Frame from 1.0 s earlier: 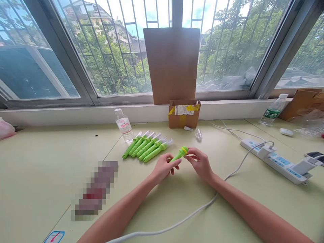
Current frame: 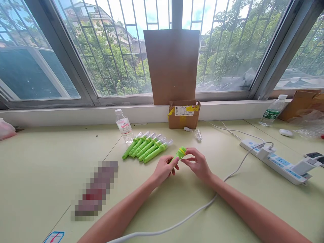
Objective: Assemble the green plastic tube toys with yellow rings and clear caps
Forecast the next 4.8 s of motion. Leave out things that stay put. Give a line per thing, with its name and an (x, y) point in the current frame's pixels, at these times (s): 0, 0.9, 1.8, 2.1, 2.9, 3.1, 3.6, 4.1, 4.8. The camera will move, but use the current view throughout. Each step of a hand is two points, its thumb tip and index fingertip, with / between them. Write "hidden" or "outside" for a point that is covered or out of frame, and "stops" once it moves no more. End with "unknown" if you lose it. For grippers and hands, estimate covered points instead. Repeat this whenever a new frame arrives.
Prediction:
left hand: (180, 158)/(178, 166) (180, 158)/(181, 165) (180, 157)/(179, 164) (184, 164)/(178, 163) (183, 164)/(176, 162) (181, 160)/(178, 163) (179, 156)/(180, 163) (178, 155)/(179, 161) (183, 162)/(178, 162)

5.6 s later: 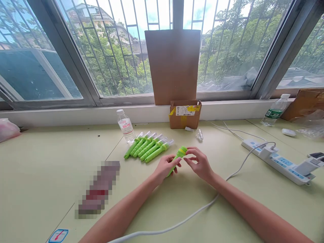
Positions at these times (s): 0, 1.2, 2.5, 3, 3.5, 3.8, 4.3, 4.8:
left hand: (182, 158)/(181, 162) (178, 154)/(180, 165) (172, 149)/(179, 159) stops
right hand: (185, 159)/(185, 155) (184, 162)/(182, 156) (187, 154)/(187, 156) (188, 154)/(187, 156) (188, 155)/(188, 156) (188, 154)/(187, 157) (189, 152)/(191, 156) (182, 160)/(185, 162)

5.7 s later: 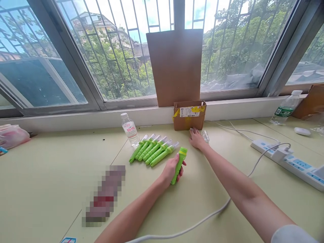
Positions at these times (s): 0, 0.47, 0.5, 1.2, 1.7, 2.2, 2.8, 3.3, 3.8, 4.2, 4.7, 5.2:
white tapered tip with red button: hidden hidden hidden hidden (201, 149) (197, 160) (200, 162) (198, 162) (200, 159) (200, 159) (200, 159) (198, 157)
clear plastic cap: (206, 136) (206, 136) (206, 136) (206, 136) (206, 136) (206, 136) (206, 136) (206, 136) (206, 136) (206, 136) (198, 142) (202, 150)
left hand: (179, 153)/(185, 165) (179, 154)/(185, 165) (179, 154)/(185, 165) (179, 154)/(184, 165) (185, 163)/(179, 165) (185, 167)/(181, 164) (184, 168)/(181, 165) (183, 166)/(180, 164) (185, 166)/(182, 164) (184, 166)/(183, 164) (185, 167)/(184, 164) (183, 164)/(181, 162)
right hand: (190, 138)/(190, 130) (189, 136)/(188, 134) (189, 137)/(188, 135) (193, 140)/(193, 140) (200, 152)/(196, 148) (196, 161)/(188, 158) (194, 166)/(191, 159) (192, 161)/(192, 161) (204, 145)/(198, 145) (201, 144)/(202, 139) (197, 146)/(196, 145) (197, 156)/(193, 150)

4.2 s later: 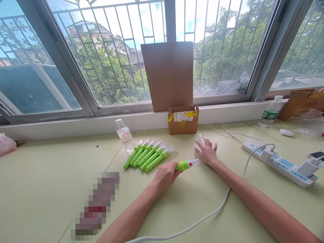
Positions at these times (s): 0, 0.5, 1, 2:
white tapered tip with red button: (193, 163) (194, 163) (192, 160) (187, 156)
clear plastic cap: (200, 140) (188, 146) (188, 153) (204, 153)
right hand: (196, 148)/(196, 143) (192, 149)/(191, 148) (192, 160)/(188, 153) (208, 146)/(205, 151)

